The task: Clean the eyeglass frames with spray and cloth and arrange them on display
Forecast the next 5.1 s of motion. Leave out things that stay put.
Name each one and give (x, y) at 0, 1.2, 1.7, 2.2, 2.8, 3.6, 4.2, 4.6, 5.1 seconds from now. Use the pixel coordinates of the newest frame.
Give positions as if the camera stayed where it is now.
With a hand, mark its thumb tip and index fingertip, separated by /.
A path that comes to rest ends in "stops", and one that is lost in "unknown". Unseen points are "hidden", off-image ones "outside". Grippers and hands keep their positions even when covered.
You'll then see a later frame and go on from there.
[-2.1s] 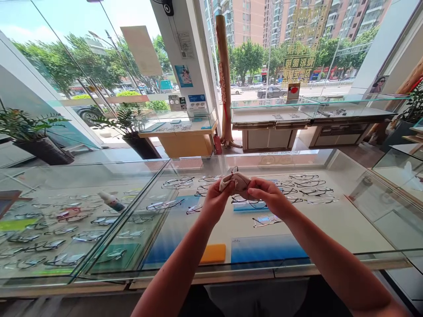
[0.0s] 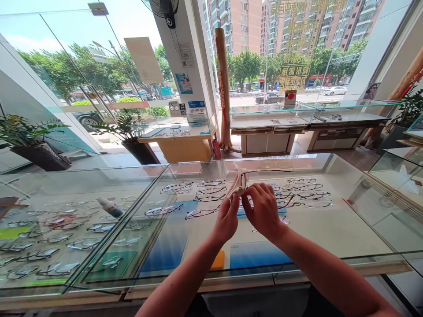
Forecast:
thin round eyeglasses with dark red temples: (242, 187) (265, 164) (261, 165) (266, 169) (255, 155) (236, 128) stops
beige cleaning cloth: (235, 193) (130, 230) (118, 247) stops
left hand: (236, 195)/(244, 191) (138, 224)/(126, 219) (240, 174)/(242, 151) (265, 177)/(270, 152) (252, 162)/(245, 136) (227, 137)/(204, 121) (231, 139)/(216, 124) (231, 139)/(209, 122) (232, 140)/(209, 123)
right hand: (244, 194)/(244, 201) (261, 175)/(262, 179) (264, 173)/(263, 174) (272, 174)/(270, 176) (260, 156)/(260, 160) (252, 145)/(267, 121) (256, 143)/(267, 123) stops

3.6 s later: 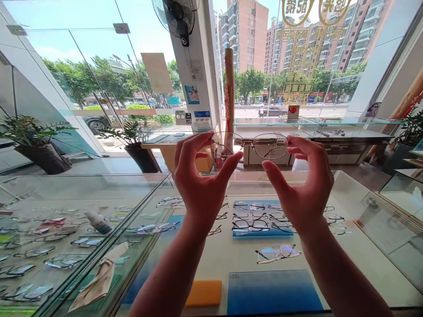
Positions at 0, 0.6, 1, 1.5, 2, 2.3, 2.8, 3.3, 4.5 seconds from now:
thin round eyeglasses with dark red temples: (250, 145) (254, 147) (252, 146) (251, 147) (249, 145) (250, 146) (251, 148) (249, 151) (252, 161)
left hand: (238, 154)/(214, 135) (241, 155)/(226, 138) (241, 155)/(219, 137) (242, 156)/(219, 137) (240, 156)/(216, 138) (243, 157)/(219, 139) (244, 158)/(220, 139) (248, 160)/(222, 139) (250, 157)/(254, 163)
right hand: (267, 165)/(285, 140) (270, 163)/(286, 142) (270, 160)/(282, 141) (268, 160)/(280, 141) (279, 156)/(283, 141) (288, 149)/(282, 145) (289, 148)/(281, 144) (286, 148)/(277, 146) (257, 171)/(253, 170)

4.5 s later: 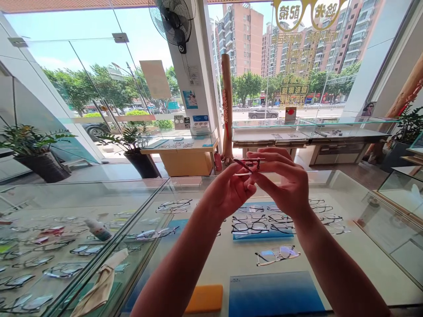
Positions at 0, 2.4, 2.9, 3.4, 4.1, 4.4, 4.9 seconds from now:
thin round eyeglasses with dark red temples: (247, 164) (163, 224) stops
thin round metal eyeglasses with tag: (174, 207) (174, 207) (175, 208) (174, 192) (248, 179) (258, 164) (258, 163)
right hand: (252, 174)/(248, 173) (173, 212)/(178, 213) (179, 209)/(183, 209) (173, 191)/(175, 192) (256, 175)/(252, 175) (263, 170)/(259, 171) (265, 166)/(266, 166)

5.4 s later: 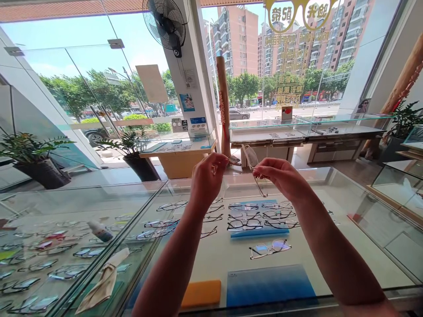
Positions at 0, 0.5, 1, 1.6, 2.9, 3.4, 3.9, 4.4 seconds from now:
thin round metal eyeglasses with tag: (251, 167) (254, 161) (271, 158) (269, 158) (248, 165) (242, 167) (242, 166) (254, 162)
small white spray bottle: (100, 232) (100, 232) (100, 232) hidden (219, 176) (220, 172) (223, 172) (235, 177)
left hand: (228, 160)/(228, 162) (232, 165)/(233, 162) (258, 181)/(259, 180) (124, 219)/(86, 219) (218, 157)/(225, 176) (230, 162)/(226, 177) (234, 164)/(230, 178) (247, 172)/(238, 184)
right hand: (256, 168)/(257, 173) (264, 164)/(263, 167) (273, 155)/(272, 161) (272, 156)/(271, 157) (249, 167)/(251, 171) (242, 174)/(245, 177) (243, 173)/(244, 176) (254, 160)/(256, 165)

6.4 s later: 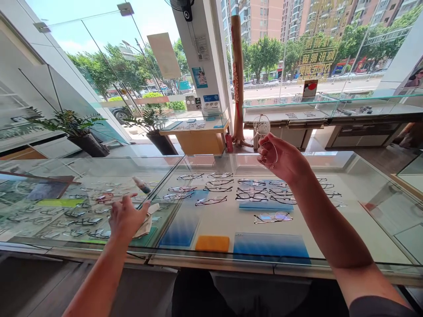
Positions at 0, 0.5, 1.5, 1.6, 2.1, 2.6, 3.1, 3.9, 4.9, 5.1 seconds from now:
thin round metal eyeglasses with tag: (266, 139) (268, 137) (276, 132) (276, 132) (275, 133) (274, 134) (274, 134) (273, 134) (273, 134) (271, 138)
beige cleaning cloth: (145, 222) (155, 210) (256, 191) (256, 192) (258, 191) (255, 187) (255, 191) (257, 195) (226, 230) (228, 229)
right hand: (267, 133)/(262, 142) (270, 132)/(267, 140) (281, 123)/(272, 135) (281, 124)/(271, 135) (278, 125)/(271, 136) (278, 125)/(270, 136) (278, 126)/(270, 137) (277, 126)/(268, 132) (275, 129)/(272, 138) (273, 131)/(270, 140)

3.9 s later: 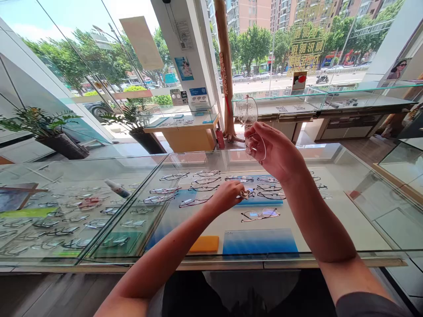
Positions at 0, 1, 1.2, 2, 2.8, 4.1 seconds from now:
thin round metal eyeglasses with tag: (252, 129) (252, 129) (250, 133) (249, 131) (249, 127) (241, 130)
beige cleaning cloth: (243, 194) (208, 236) (209, 234) (228, 153) (244, 158) (242, 152)
left hand: (242, 198)/(243, 194) (221, 233)/(203, 233) (220, 231)/(208, 233) (226, 126)/(226, 138) (249, 143)/(237, 145) (256, 148)/(255, 152)
right hand: (255, 119)/(248, 127) (253, 123)/(252, 133) (251, 126)/(250, 136) (250, 127)/(249, 136) (248, 128)/(251, 136) (246, 130)/(249, 140)

